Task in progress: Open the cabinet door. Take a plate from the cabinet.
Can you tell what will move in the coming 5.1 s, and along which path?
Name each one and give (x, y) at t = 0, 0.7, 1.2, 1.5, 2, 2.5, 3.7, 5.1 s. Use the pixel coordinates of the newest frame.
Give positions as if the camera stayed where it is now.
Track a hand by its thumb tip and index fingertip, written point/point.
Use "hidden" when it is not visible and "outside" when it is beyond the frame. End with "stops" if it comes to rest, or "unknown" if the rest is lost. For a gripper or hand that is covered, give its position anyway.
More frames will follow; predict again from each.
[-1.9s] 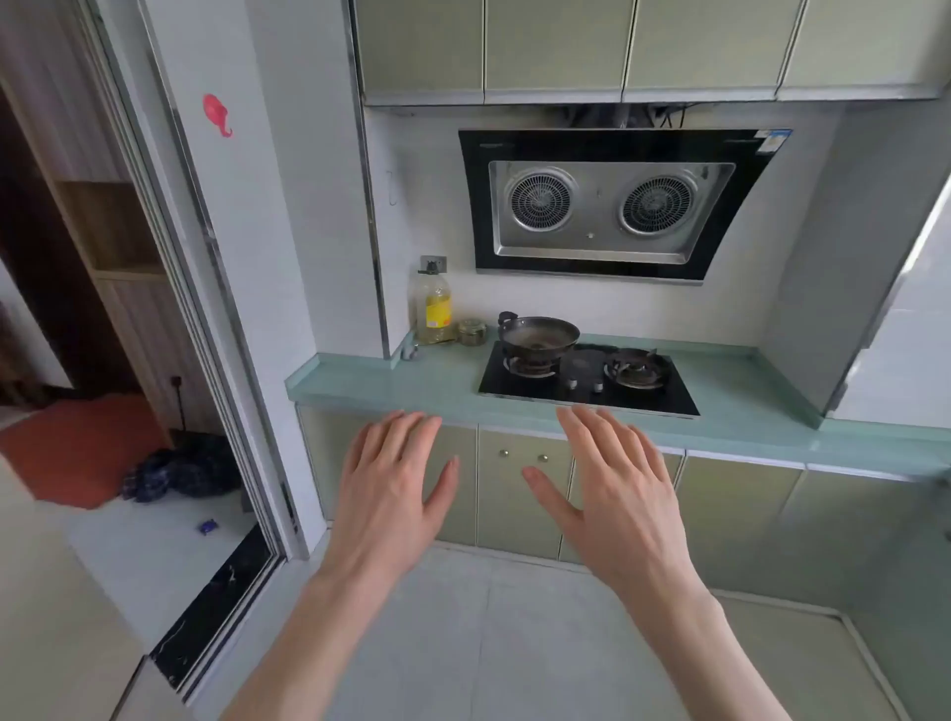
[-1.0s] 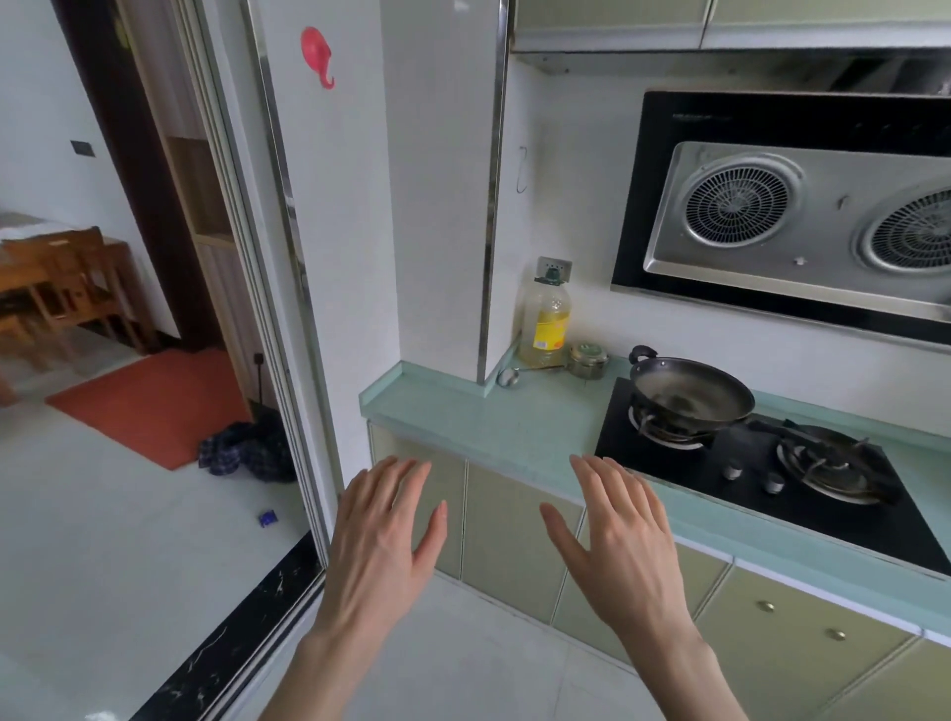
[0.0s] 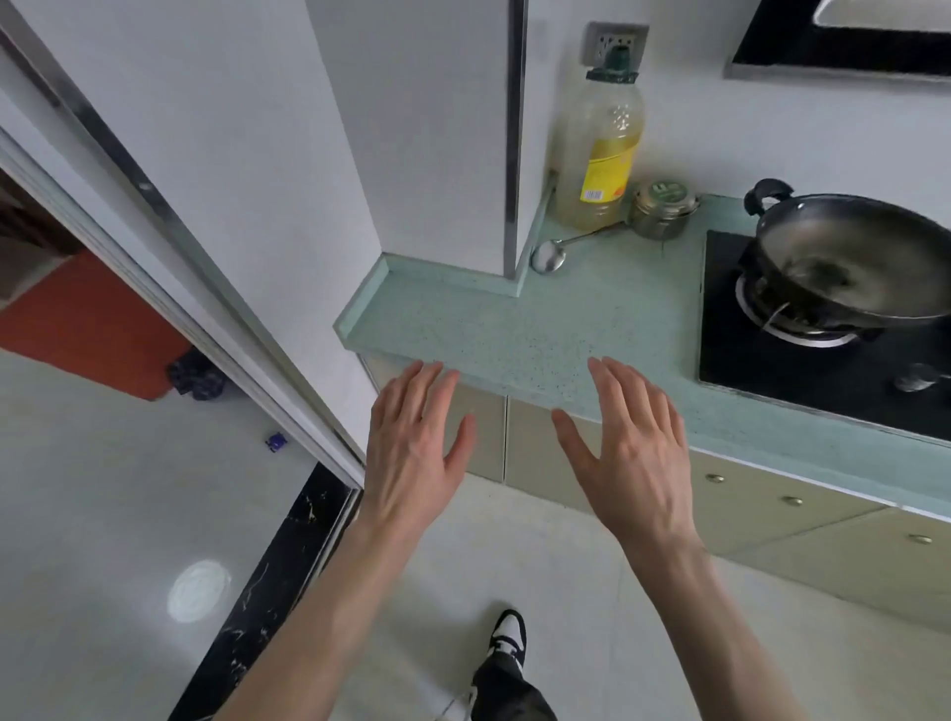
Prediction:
pale green cabinet door: (458, 416) (458, 416) (458, 416) (442, 411) (440, 416) (413, 435) (357, 441) (329, 453)
pale green cabinet door: (553, 453) (553, 453) (553, 453) (615, 455) (616, 465) (619, 496) (658, 549) (614, 518)
left hand: (460, 410)/(446, 373) (463, 417)/(461, 399) (487, 411)/(489, 394) (496, 412)/(495, 391) (478, 414)/(481, 420) (442, 451)/(437, 462) (337, 480)/(319, 451) (474, 441)/(474, 423)
right hand: (567, 410)/(601, 368) (513, 424)/(536, 408) (525, 420)/(527, 406) (521, 415)/(526, 399) (522, 433)/(521, 426) (529, 480)/(530, 498) (587, 586)/(635, 566) (545, 462)/(566, 450)

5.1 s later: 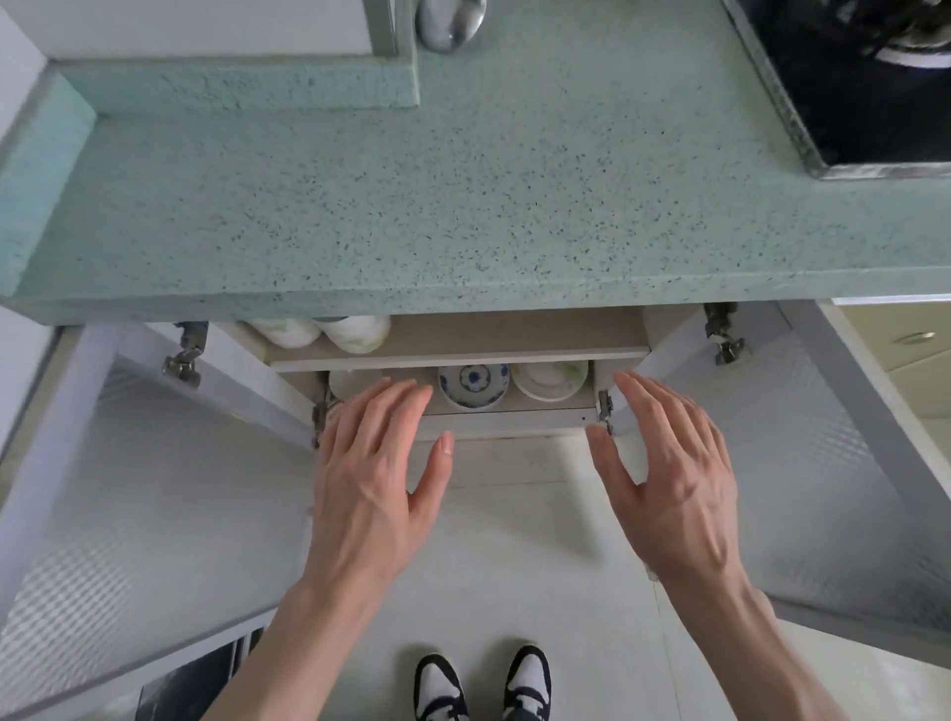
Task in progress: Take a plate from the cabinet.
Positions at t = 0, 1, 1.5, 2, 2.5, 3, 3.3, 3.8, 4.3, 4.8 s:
blue and white floral plate: (474, 381) (474, 381) (474, 380) (473, 380) (466, 385) (451, 447) (436, 482) (324, 568) hidden hidden
white plate with green leaves: (550, 379) (550, 379) (547, 368) (549, 368) (552, 371) (569, 434) (599, 474) (821, 570) hidden hidden
left hand: (436, 432)/(420, 393) (461, 412)/(452, 400) (451, 384)/(446, 399) (444, 384)/(444, 401) (439, 389)/(444, 403) (416, 471)/(427, 487) (386, 517)/(398, 546) (175, 636)/outside (459, 656)/outside unknown
right hand: (603, 425)/(626, 382) (543, 408)/(558, 398) (564, 390)/(557, 408) (561, 394)/(557, 403) (566, 389)/(560, 392) (593, 465)/(584, 476) (636, 527)/(626, 560) outside unknown

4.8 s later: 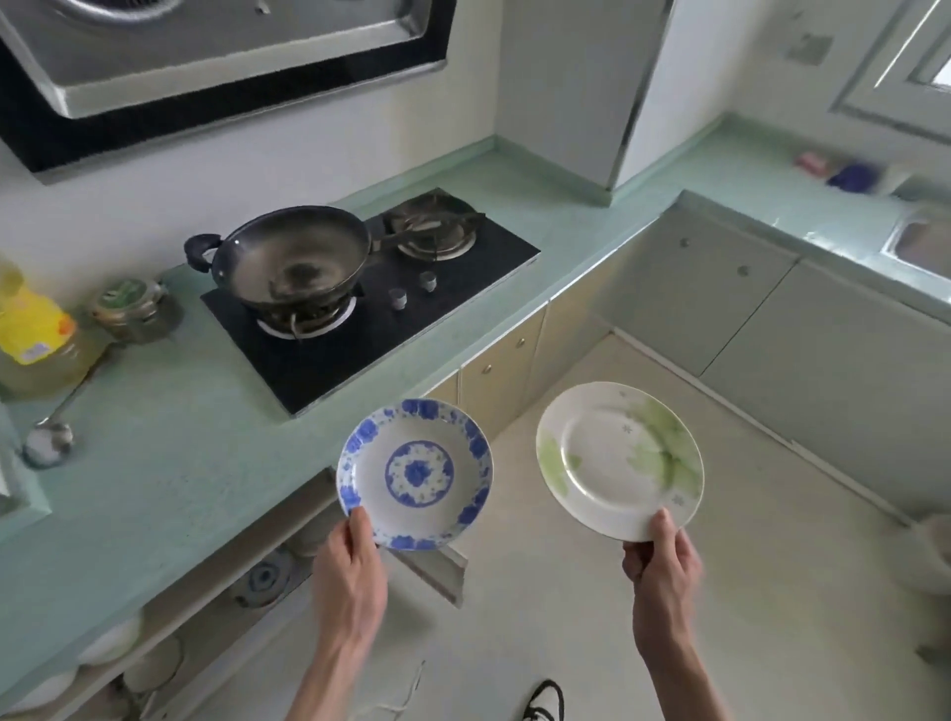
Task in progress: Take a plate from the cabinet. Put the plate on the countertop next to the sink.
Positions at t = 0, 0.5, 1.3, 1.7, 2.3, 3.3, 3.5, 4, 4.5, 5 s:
blue and white floral plate: (416, 474) (636, 375) (731, 217) (759, 186) (798, 147) (796, 119) (781, 136) (764, 156) stops
white plate with green leaves: (620, 461) (829, 413) (871, 263) (886, 217) (907, 173) (871, 150) (852, 161) (831, 178) (825, 181) (821, 188)
left hand: (362, 509)/(391, 532) (583, 388)/(589, 429) (688, 221)/(690, 247) (719, 190)/(721, 206) (767, 151)/(768, 170) (768, 125)/(772, 136) (756, 145)/(762, 151) (743, 163)/(744, 172) (741, 169)/(741, 178) (743, 167)/(739, 181)
right hand: (660, 514)/(644, 542) (859, 468)/(838, 481) (888, 301)/(863, 307) (902, 250)/(878, 256) (920, 198)/(903, 202) (882, 165)/(867, 169) (864, 173)/(851, 176) (841, 188)/(828, 191) (836, 190)/(823, 192) (833, 195)/(816, 203)

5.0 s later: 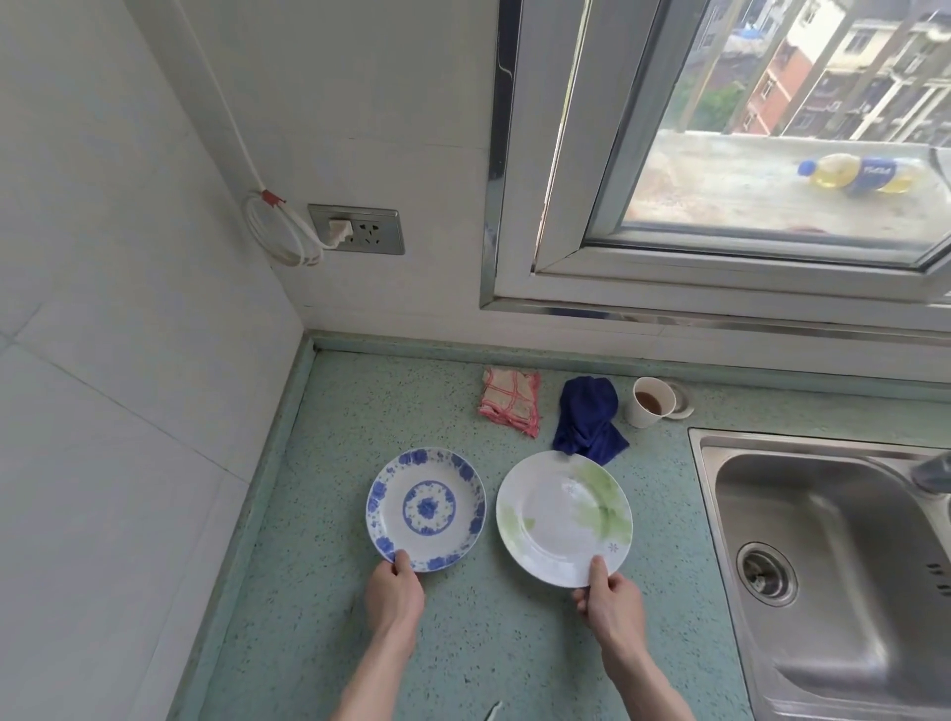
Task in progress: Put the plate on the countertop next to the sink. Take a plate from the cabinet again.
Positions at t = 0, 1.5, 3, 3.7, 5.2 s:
blue and white floral plate: (426, 508) (481, 577) hidden hidden hidden
white plate with green leaves: (565, 519) (621, 577) hidden hidden hidden
left hand: (395, 549)/(407, 568) outside/(416, 697) unknown
right hand: (599, 557)/(578, 586) (594, 620)/(580, 542) unknown

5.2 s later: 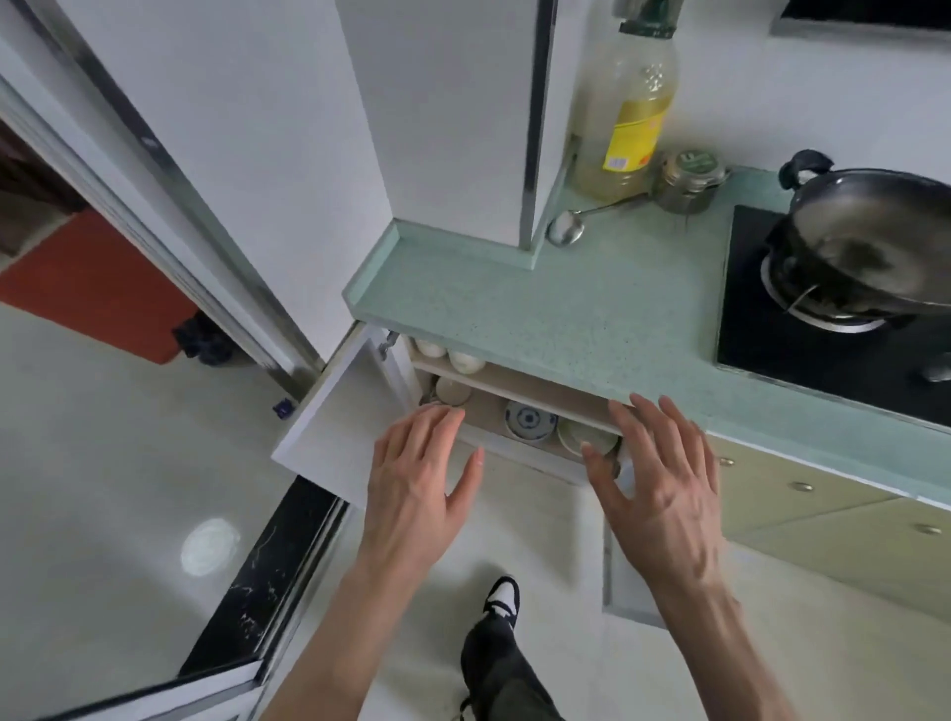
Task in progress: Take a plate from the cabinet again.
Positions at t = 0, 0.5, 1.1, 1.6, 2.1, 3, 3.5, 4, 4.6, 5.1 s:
blue and white floral plate: (529, 419) (529, 419) (529, 419) (529, 419) (529, 419) (527, 419) (526, 420) (506, 436) (474, 445) (423, 426)
white plate with green leaves: (584, 437) (584, 437) (584, 437) (584, 437) (584, 437) (586, 432) (586, 433) (576, 452) (557, 470) (569, 469)
left hand: (472, 450)/(454, 417) (475, 413)/(465, 395) (483, 441)/(478, 428) (501, 439)/(498, 431) (510, 429)/(503, 425) (510, 421)/(506, 432) (508, 419)/(508, 427) (486, 444)/(485, 457) (444, 457)/(444, 475) (381, 444)/(379, 470)
right hand: (597, 448)/(622, 408) (567, 415)/(589, 397) (549, 456)/(568, 444) (559, 457)/(576, 451) (576, 449)/(585, 455) (590, 450)/(586, 462) (589, 451)/(589, 451) (581, 476)/(578, 480) (572, 503)/(570, 523) (585, 518)/(577, 548)

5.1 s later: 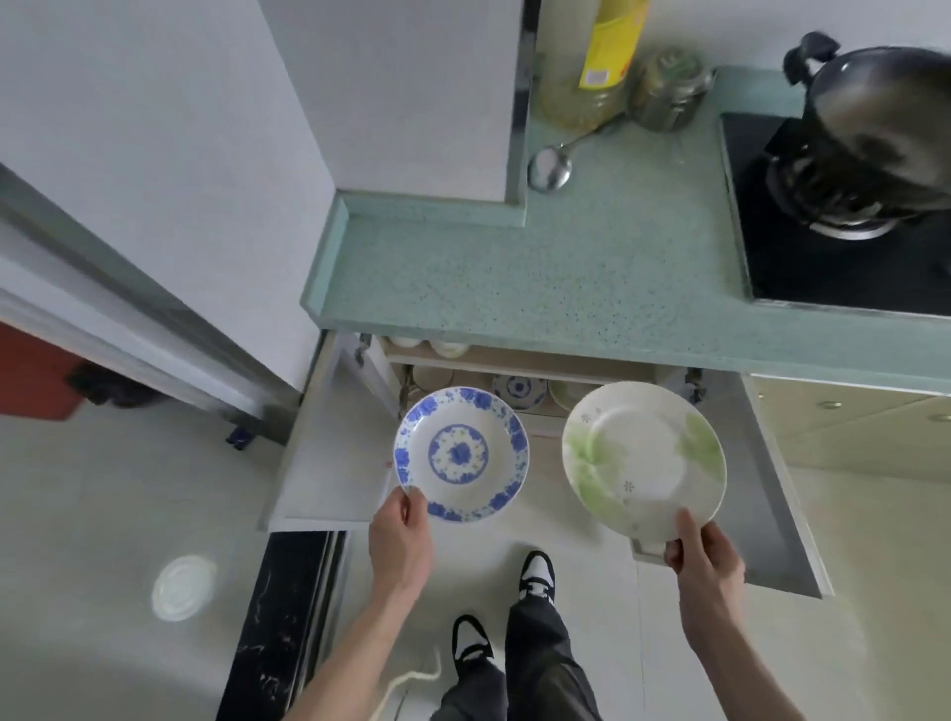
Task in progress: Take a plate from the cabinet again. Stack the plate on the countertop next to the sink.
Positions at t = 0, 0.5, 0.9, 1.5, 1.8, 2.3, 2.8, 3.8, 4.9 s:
blue and white floral plate: (461, 453) (515, 464) (731, 464) outside outside outside outside outside outside
white plate with green leaves: (643, 461) (796, 517) outside outside outside outside outside outside outside
left hand: (413, 487)/(421, 521) (450, 491)/(447, 540) (647, 482)/(640, 532) outside outside outside outside outside outside
right hand: (679, 514)/(683, 553) (850, 609)/(850, 664) outside outside outside outside outside outside outside

